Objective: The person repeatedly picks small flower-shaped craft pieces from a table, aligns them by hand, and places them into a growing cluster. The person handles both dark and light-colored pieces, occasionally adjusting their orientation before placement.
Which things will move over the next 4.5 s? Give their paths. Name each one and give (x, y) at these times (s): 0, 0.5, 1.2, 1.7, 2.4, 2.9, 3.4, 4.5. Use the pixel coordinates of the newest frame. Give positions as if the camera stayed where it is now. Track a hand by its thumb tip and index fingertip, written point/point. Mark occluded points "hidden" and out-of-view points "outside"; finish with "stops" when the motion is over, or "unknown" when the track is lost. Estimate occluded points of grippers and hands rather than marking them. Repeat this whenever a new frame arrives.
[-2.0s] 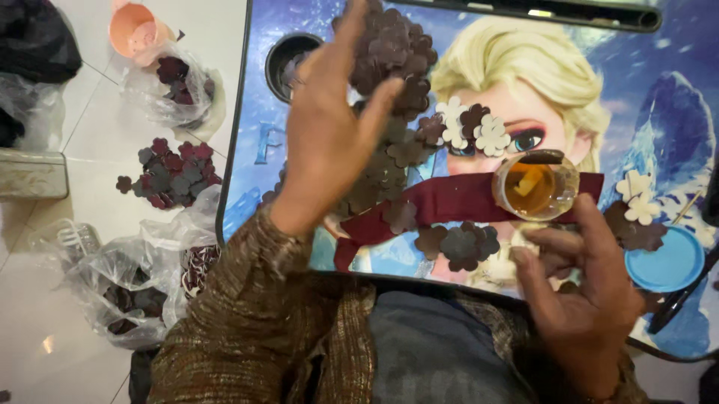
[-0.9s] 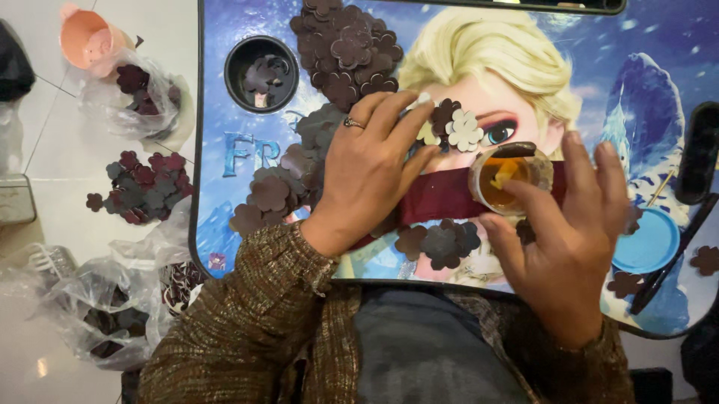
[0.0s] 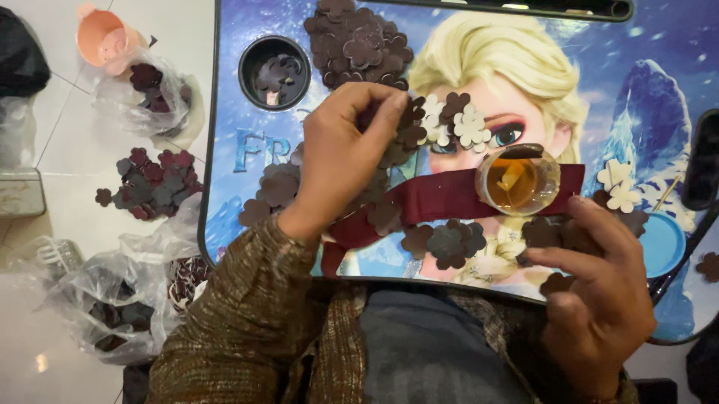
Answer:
small brown flower with white back: (402, 107) (449, 218) (475, 264) (471, 267) (460, 265) (459, 270) (458, 271) (467, 262)
left hand: (400, 101)/(397, 100) (432, 227)/(444, 196) (460, 266)/(466, 250) (452, 272)/(466, 236) (441, 268)/(447, 214) (440, 270)/(445, 215) (437, 273)/(439, 212) (367, 223)/(364, 205)
right hand: (562, 280)/(542, 249) (546, 290)/(538, 254) (508, 302)/(510, 265) (492, 288)/(477, 268) (484, 285)/(466, 268) (512, 286)/(509, 277) (519, 287)/(501, 276) (482, 269)/(520, 243)

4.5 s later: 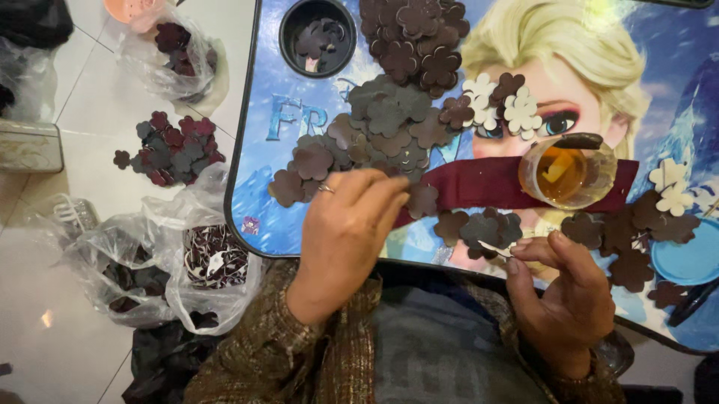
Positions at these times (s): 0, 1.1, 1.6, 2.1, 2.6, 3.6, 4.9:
small brown flower with white back: (498, 248) (515, 243) (516, 244) (515, 243) (512, 245) (505, 240) (505, 240)
gray flower cutout: hidden hidden hidden hidden hidden (389, 172) (418, 187)
left hand: (401, 199)/(401, 180) (434, 164)/(438, 151) (369, 180)/(352, 146) (379, 188)/(373, 156) (377, 181)/(373, 169) (375, 191)/(370, 177) (394, 202)/(386, 197)
right hand: (511, 258)/(560, 232) (531, 257)/(605, 247) (533, 262)/(616, 252) (529, 262)/(610, 252) (527, 262)/(607, 252) (518, 254)/(594, 242) (521, 253)/(595, 241)

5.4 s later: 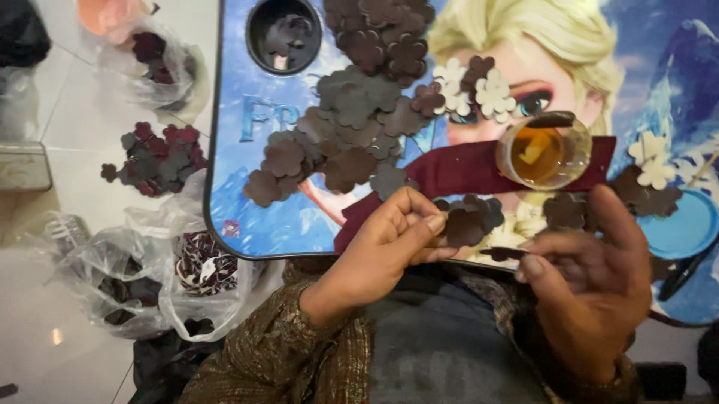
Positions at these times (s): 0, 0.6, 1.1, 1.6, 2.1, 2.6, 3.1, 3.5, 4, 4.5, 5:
small brown flower with white back: (503, 254) (483, 268) (472, 265) (473, 264) (471, 261) (471, 258) (475, 255) stops
larger brown flower cutout: (463, 228) (476, 259) (468, 263) (471, 264) (470, 260) (471, 256) (474, 253) stops
left hand: (434, 219)/(438, 219) (461, 253)/(477, 218) (451, 247)/(455, 183) (450, 241)/(454, 185) (465, 269)/(450, 182) (462, 257)/(447, 176) (464, 258)/(439, 172) (461, 260)/(441, 179) (460, 258)/(443, 177) (462, 262)/(443, 175) (462, 269)/(451, 182)
right hand: (533, 262)/(603, 200) (510, 269)/(543, 180) (493, 265)/(531, 175) (495, 267)/(553, 178) (491, 267)/(556, 178) (496, 270)/(560, 187) (494, 266)/(558, 183) (488, 265)/(549, 184) (489, 264)/(548, 184) (490, 262)/(548, 185) (494, 265)/(550, 187)

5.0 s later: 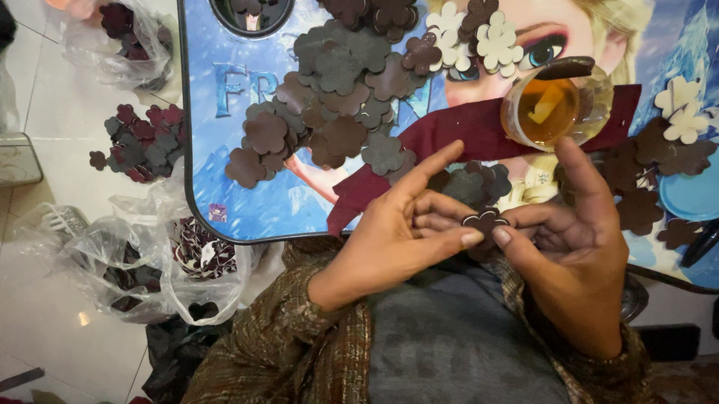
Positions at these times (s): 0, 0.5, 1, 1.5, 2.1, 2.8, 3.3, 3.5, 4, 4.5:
small brown flower with white back: (486, 224) (481, 224) (486, 237) (484, 222) outside outside stops
larger brown flower cutout: (485, 222) (481, 221) (486, 236) (484, 221) outside outside stops
small brown flower with white back: (422, 54) (422, 54) (422, 54) (422, 54) (422, 54) (432, 56) (408, 130) (413, 144) (432, 157) (467, 194)
left hand: (469, 240)/(455, 146) (469, 227)/(450, 143) (481, 251)/(494, 157) (478, 231)/(489, 145) outside (423, 73)/(421, 30) (415, 135)/(408, 121) (415, 146)/(422, 120) (422, 162)/(437, 143) (460, 207)/(467, 147)
right hand: (504, 234)/(566, 144) (489, 244)/(552, 153) (491, 259)/(553, 153) (480, 241)/(556, 146) (529, 207)/(637, 123) (512, 140)/(551, 95) (519, 141)/(563, 98) (528, 168)/(564, 131) (580, 243)/(556, 199) (533, 238)/(517, 212)

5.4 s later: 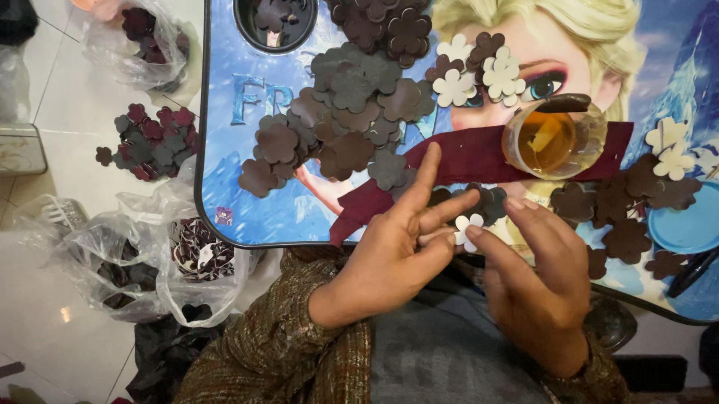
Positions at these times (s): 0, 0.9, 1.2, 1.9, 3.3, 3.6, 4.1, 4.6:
small brown flower with white back: (467, 231) (472, 234) (471, 234) (480, 267) (473, 256) (487, 261) (475, 265) (468, 263)
larger brown flower cutout: (352, 150) (352, 150) (352, 150) (352, 150) (414, 198) (464, 250) (469, 258) (467, 260)
left hand: (449, 236)/(428, 144) (450, 235)/(430, 145) (449, 236)/(428, 144) (445, 244)/(464, 197) (397, 194)/(394, 174) (450, 241)/(461, 197) (452, 247)/(466, 193) (451, 241)/(460, 191)
right hand: (495, 250)/(476, 229) (489, 247)/(470, 241) (534, 238)/(516, 227) (505, 275)/(539, 226) (495, 261)/(530, 208) (511, 265)/(540, 200) (498, 268)/(519, 199) (491, 264)/(522, 189)

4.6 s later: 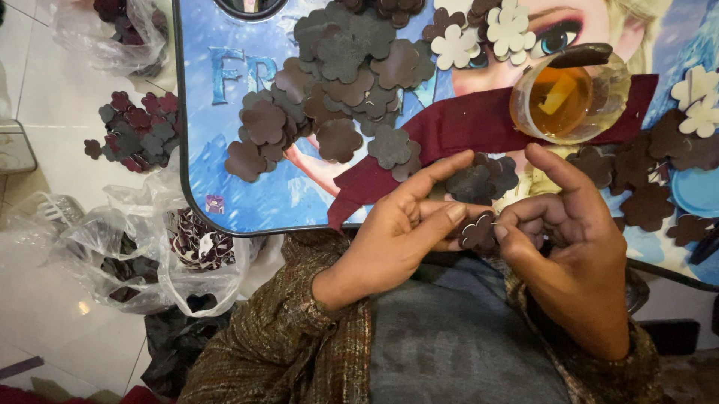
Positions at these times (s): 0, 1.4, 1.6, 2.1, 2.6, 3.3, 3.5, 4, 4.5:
small brown flower with white back: (479, 232) (488, 228) (488, 228) (491, 228) (496, 221) (500, 228) (494, 228) (448, 114) hidden
larger brown flower cutout: (476, 230) (487, 226) (486, 226) (490, 225) (495, 219) (500, 225) (494, 227) (449, 114) hidden
left hand: (459, 210)/(467, 156) (471, 233)/(456, 150) (471, 233)/(457, 148) (476, 238)/(457, 145) (477, 230)/(453, 141) (482, 234)/(478, 159) (485, 240)/(480, 154) (433, 118)/(423, 29) (416, 11)/outside
right hand: (503, 232)/(535, 150) (510, 232)/(550, 154) (509, 233)/(551, 152) (510, 236)/(556, 152) (510, 236)/(562, 150) (500, 248)/(570, 152) (498, 243)/(560, 156) (479, 245)/(628, 140) (547, 161)/(588, 121)

